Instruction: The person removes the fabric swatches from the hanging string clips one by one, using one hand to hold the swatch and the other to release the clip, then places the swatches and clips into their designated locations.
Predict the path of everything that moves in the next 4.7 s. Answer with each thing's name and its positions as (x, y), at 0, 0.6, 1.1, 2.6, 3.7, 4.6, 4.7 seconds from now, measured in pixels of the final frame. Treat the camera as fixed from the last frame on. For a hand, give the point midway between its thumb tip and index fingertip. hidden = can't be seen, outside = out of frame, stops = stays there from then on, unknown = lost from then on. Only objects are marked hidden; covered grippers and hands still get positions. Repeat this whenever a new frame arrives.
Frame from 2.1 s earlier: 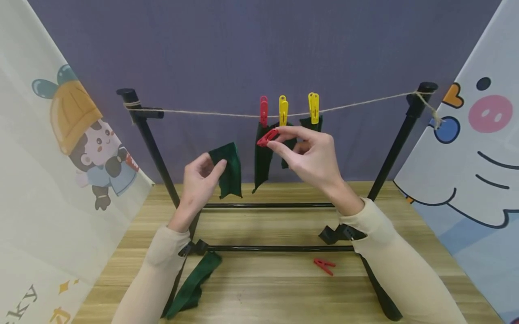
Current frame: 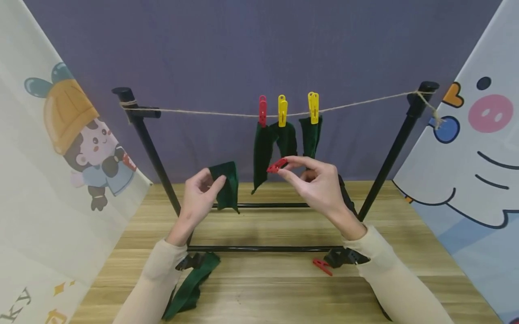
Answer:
dark green fabric swatch: (228, 185) (225, 187) (224, 190) (214, 206) (212, 219) (210, 225) (210, 227)
red clothespin: (277, 166) (277, 171) (281, 177) (297, 204) (301, 229) (306, 243) (307, 245)
left hand: (220, 184) (216, 186) (215, 190) (208, 204) (201, 220) (200, 227) (200, 228)
right hand: (285, 168) (285, 173) (290, 179) (305, 209) (309, 233) (315, 246) (316, 249)

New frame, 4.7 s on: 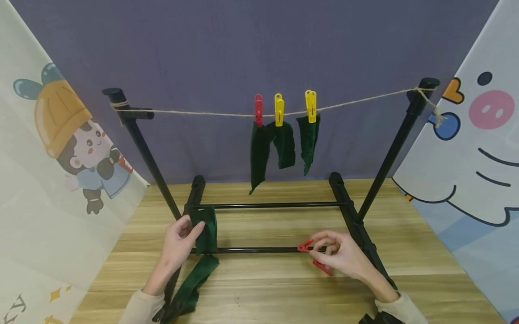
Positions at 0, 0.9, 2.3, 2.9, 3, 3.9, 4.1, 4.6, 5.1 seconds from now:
dark green fabric swatch: (207, 229) (203, 243) (199, 284) (200, 288) (200, 288) stops
red clothespin: (306, 246) (309, 261) (310, 264) (311, 269) stops
left hand: (197, 230) (200, 237) (204, 266) (203, 270) (202, 269) (202, 259) (204, 258) (208, 254) (210, 247)
right hand: (315, 250) (317, 265) (317, 268) (323, 278) (323, 279) (323, 274) (324, 270) (323, 256) (320, 247)

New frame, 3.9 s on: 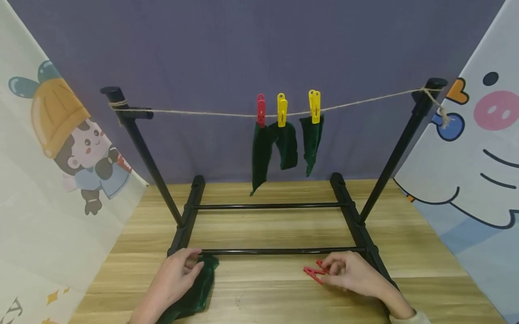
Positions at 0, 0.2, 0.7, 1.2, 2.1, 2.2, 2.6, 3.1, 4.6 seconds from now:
left hand: (202, 260) (204, 260) (208, 256) (211, 249) (216, 245) (217, 245) (218, 242) (220, 238) (229, 220)
right hand: (325, 277) (326, 272) (325, 259) (322, 249) (321, 243) (322, 242) (321, 239) (319, 232) (309, 208)

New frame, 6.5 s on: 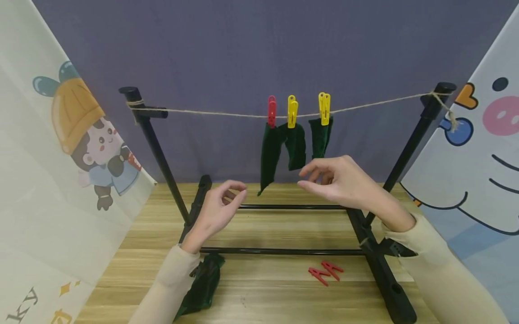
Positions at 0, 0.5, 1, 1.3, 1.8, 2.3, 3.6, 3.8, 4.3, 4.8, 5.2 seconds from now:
long dark green fabric swatch: (271, 157) (271, 157) (271, 157) (271, 157) (271, 157) (271, 157) (273, 161) (271, 160) (271, 161) (266, 163) (263, 163)
left hand: (248, 191) (252, 182) (256, 176) (256, 172) (261, 164) (263, 160) (271, 140) (272, 135) (271, 133) stops
right hand: (304, 183) (302, 169) (301, 158) (298, 151) (291, 140) (287, 134) (274, 96) (272, 98) (270, 99) (271, 110) (274, 118)

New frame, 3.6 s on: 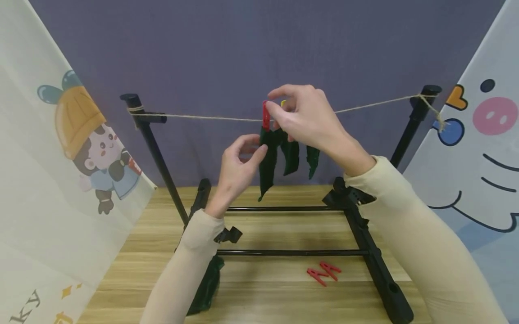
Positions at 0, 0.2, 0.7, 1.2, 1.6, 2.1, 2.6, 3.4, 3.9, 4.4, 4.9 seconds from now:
long dark green fabric swatch: (268, 162) (266, 161) (267, 162) (262, 164) (258, 165) (262, 164) (259, 162) (256, 161) (253, 162) (251, 164) (251, 167)
left hand: (266, 142) (267, 137) (266, 135) (264, 136) (263, 136) (262, 136) (259, 134) (255, 135) (252, 136) (250, 139) (250, 143)
right hand: (268, 100) (266, 102) (264, 103) (265, 113) (268, 121) (267, 121) (265, 115) (272, 105) (275, 105) (278, 114) (282, 122)

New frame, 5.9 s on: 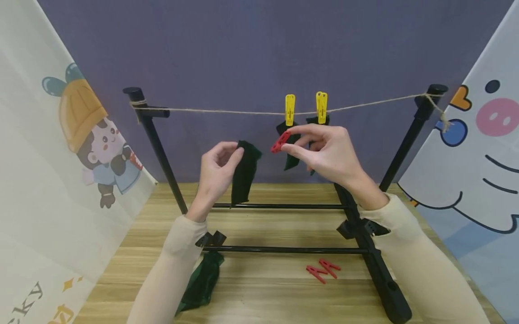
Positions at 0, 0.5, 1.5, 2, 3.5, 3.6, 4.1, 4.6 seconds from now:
long dark green fabric swatch: (245, 172) (243, 177) (240, 190) (238, 195) (231, 219) (229, 221) (221, 242) (216, 266)
red clothespin: (281, 142) (284, 152) (288, 171) (291, 182) (302, 205) (304, 206) (308, 222) (308, 232)
left hand: (243, 149) (241, 155) (240, 169) (238, 175) (227, 203) (226, 204) (226, 221) (221, 245)
right hand: (289, 142) (291, 152) (295, 174) (298, 185) (311, 210) (314, 212) (317, 227) (316, 236)

